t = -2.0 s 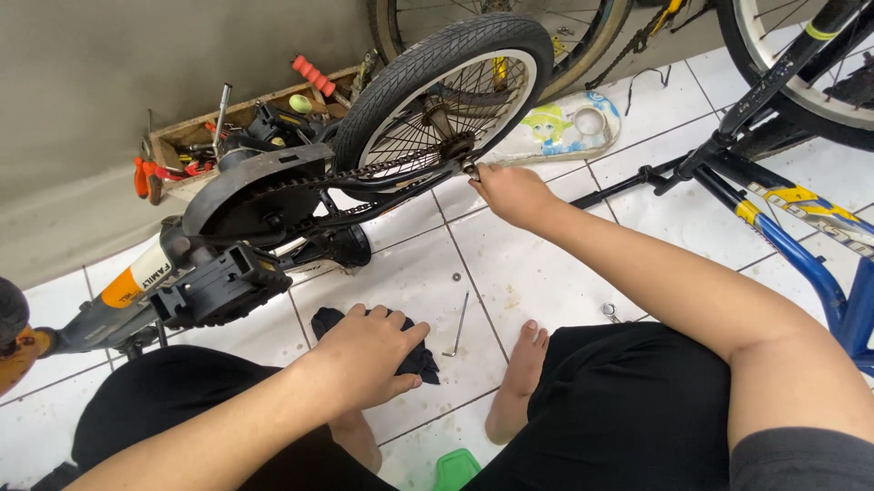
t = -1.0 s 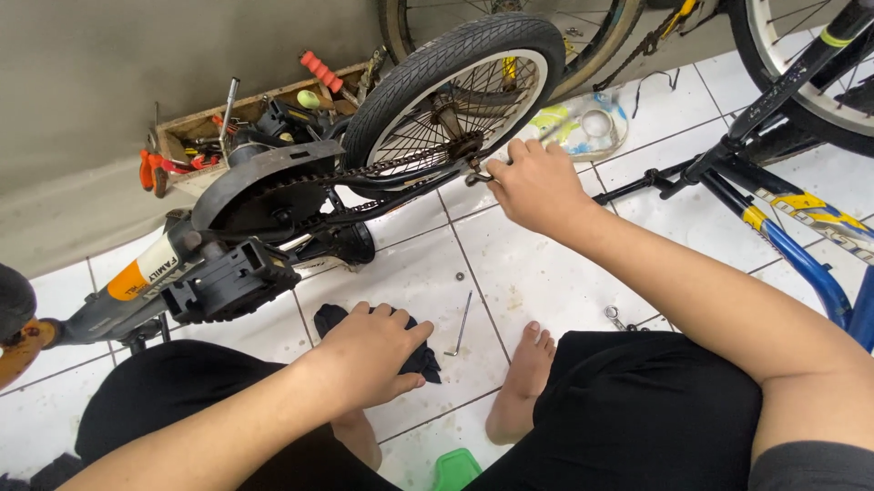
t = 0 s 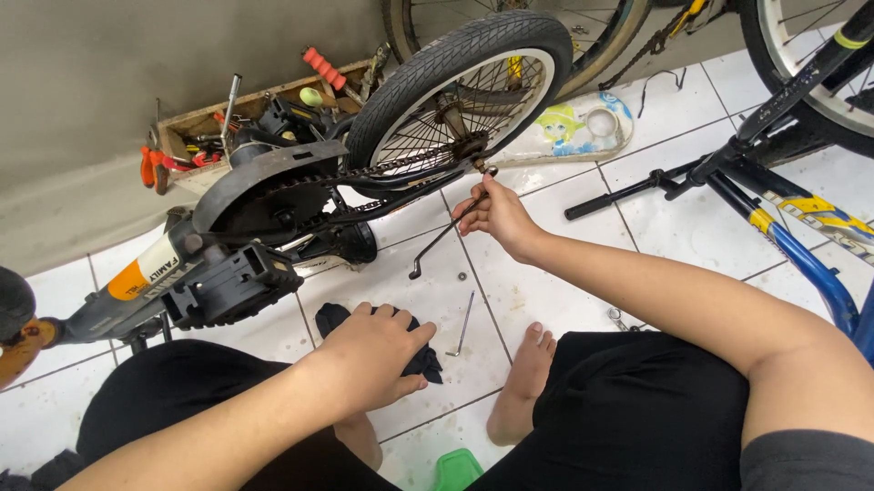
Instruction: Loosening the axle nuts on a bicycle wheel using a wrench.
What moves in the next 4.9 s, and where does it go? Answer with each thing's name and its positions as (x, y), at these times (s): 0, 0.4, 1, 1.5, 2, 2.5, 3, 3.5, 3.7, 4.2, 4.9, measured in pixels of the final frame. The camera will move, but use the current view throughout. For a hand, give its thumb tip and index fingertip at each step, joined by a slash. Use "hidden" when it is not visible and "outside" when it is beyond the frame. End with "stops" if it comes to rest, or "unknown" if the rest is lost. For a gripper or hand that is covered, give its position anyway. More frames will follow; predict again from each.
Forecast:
dark metal offset ring wrench: (452, 225) (450, 225) (446, 216) (496, 189) (550, 132) (493, 224) (446, 225) (443, 215) (462, 211) (543, 135) (467, 226)
right hand: (490, 174)/(476, 199) (484, 172)/(469, 181) (477, 172)/(464, 181) (477, 178)/(482, 169) (493, 169)/(511, 167) (485, 182)/(484, 197) (481, 173)/(467, 188) (477, 168)/(462, 184) (474, 173)/(468, 189) (492, 167)/(508, 165) (480, 180)/(473, 193)

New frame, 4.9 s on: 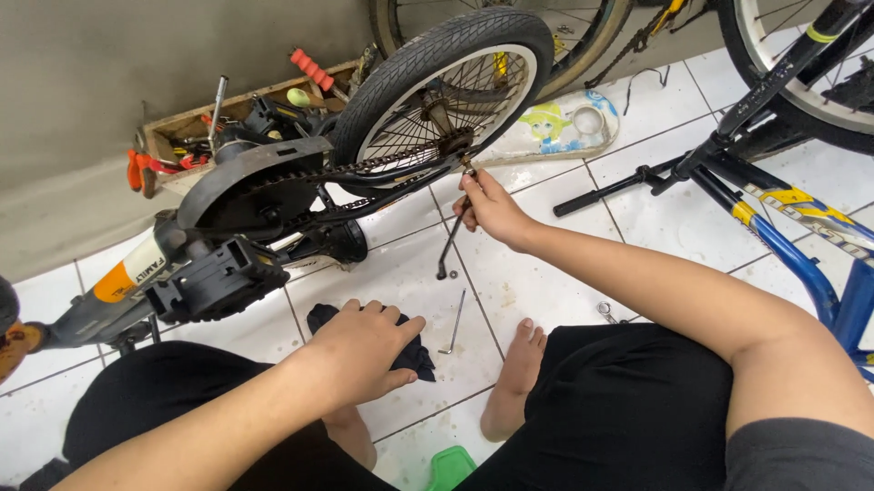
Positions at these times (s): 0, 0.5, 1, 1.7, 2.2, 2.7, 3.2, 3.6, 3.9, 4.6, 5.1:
dark metal offset ring wrench: (456, 224) (443, 213) (466, 203) (533, 161) (462, 227) (437, 221) (423, 207) (419, 203) (416, 203) (416, 206) (446, 204)
left hand: (411, 375)/(413, 326) (414, 377)/(416, 325) (414, 377)/(416, 325) (411, 375)/(412, 325) (410, 378)/(413, 329) (422, 311)/(423, 277) (367, 256)/(382, 243) (361, 252)/(377, 238) (359, 248)/(376, 236) (387, 264)/(382, 237) (389, 287)/(384, 259)
right hand: (467, 178)/(461, 191) (467, 163)/(451, 176) (466, 168)/(460, 182) (469, 170)/(491, 165) (473, 178)/(467, 200) (476, 162)/(454, 183) (459, 174)/(446, 184) (469, 165)/(461, 178) (468, 164)/(463, 172) (463, 162)/(463, 168) (458, 167)/(466, 163)

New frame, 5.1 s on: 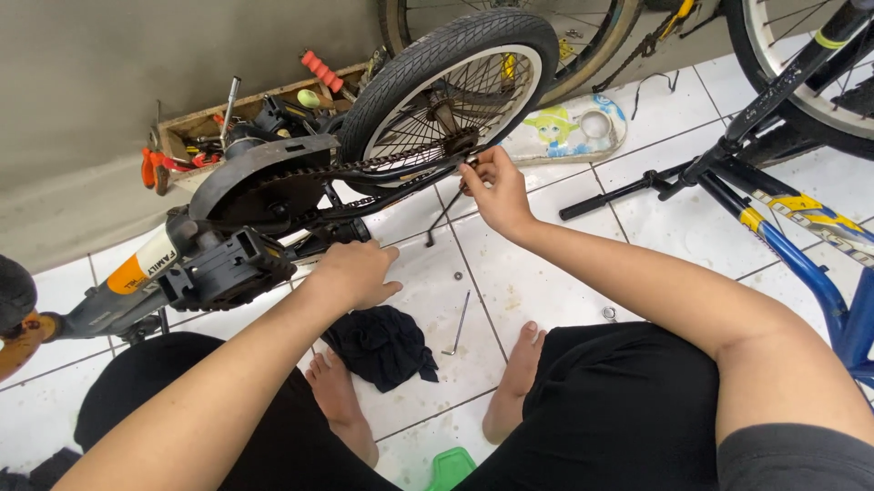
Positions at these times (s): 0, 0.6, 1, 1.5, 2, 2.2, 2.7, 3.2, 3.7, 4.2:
dark metal offset ring wrench: (451, 203) (490, 176) (512, 168) (545, 135) (517, 127) (514, 125) (532, 128) (473, 227) (432, 213) (433, 215)
left hand: (393, 285)/(389, 257) (395, 286)/(391, 257) (396, 287)/(392, 258) (395, 287)/(391, 258) (396, 285)/(391, 255) (394, 286)/(390, 257) (394, 283)/(391, 255) (397, 286)/(394, 258) (403, 286)/(399, 258) (413, 274)/(410, 263)
right hand: (463, 167)/(471, 163) (465, 168)/(475, 162) (472, 171)/(480, 160) (474, 160)/(480, 160) (471, 153)/(477, 162) (471, 154)/(476, 165) (478, 159)/(489, 171) (480, 187)/(486, 180) (471, 169)/(474, 177) (465, 172)/(464, 181)

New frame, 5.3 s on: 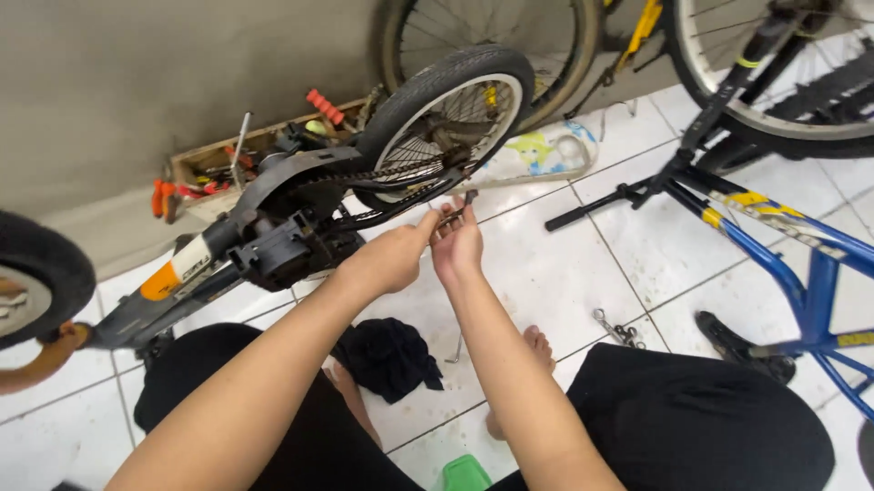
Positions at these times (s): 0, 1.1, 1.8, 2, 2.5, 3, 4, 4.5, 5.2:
dark metal offset ring wrench: (440, 226) (433, 219) (436, 228) (433, 234) (496, 213) (438, 231) (488, 209) (470, 223) (470, 215)
left hand: (410, 252)/(431, 227) (389, 246)/(403, 226) (403, 259)/(408, 236) (415, 259)/(411, 237) (416, 277)/(413, 253) (417, 278)/(414, 253) (416, 278)/(412, 253) (417, 279)/(414, 253) (419, 284)/(418, 259)
right hand: (471, 204)/(457, 198) (472, 204)/(453, 198) (474, 194)/(442, 213) (473, 196)/(442, 216) (483, 194)/(481, 216) (475, 199)/(445, 221) (476, 193)/(473, 209) (486, 200)/(466, 220) (479, 196)/(457, 214)

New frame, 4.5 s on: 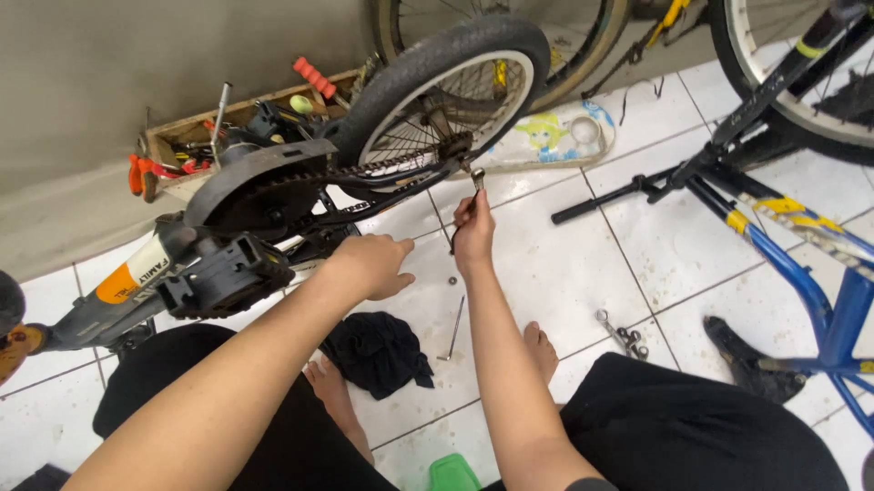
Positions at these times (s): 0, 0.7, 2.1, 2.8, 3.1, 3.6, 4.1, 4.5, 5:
dark metal offset ring wrench: (467, 213) (467, 204) (527, 156) (515, 194) (513, 193) (530, 147) (530, 135) (494, 119) (526, 142)
left hand: (405, 276)/(404, 245) (408, 281)/(409, 251) (414, 311)/(418, 276) (410, 308)/(411, 274) (410, 312)/(410, 277) (410, 310)/(410, 275) (406, 311)/(405, 278) stops
right hand: (485, 187)/(463, 210) (477, 183)/(453, 202) (492, 175)/(519, 160) (499, 191)/(492, 187) (496, 187)/(492, 186) (507, 163)/(509, 158) (502, 151)/(509, 146) (491, 150)/(483, 147) (493, 165)/(494, 157)

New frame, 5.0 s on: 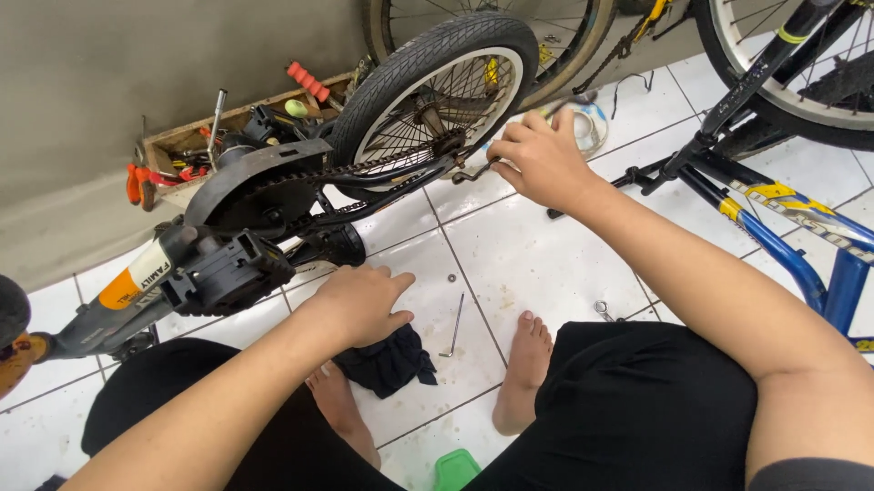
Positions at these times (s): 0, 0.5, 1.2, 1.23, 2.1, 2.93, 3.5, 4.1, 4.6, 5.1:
dark metal offset ring wrench: (527, 139) (462, 228) (433, 223) (432, 224) (426, 222) (511, 157) (485, 204) (435, 223) (510, 177) (521, 159)
left hand: (406, 314)/(404, 280) (406, 312)/(404, 276) (406, 275)/(386, 263) (406, 275)/(383, 266) (404, 299)/(376, 294) (401, 303)/(384, 281) (401, 304)/(385, 281) (405, 306)/(394, 279) stops
right hand: (495, 163)/(496, 155) (471, 202)/(460, 202) (458, 186)/(451, 195) (457, 186)/(450, 194) (452, 183)/(445, 188) (483, 171)/(481, 163) (475, 189)/(479, 207) (453, 176)/(442, 198) (484, 172)/(494, 171) (488, 171)/(499, 170)

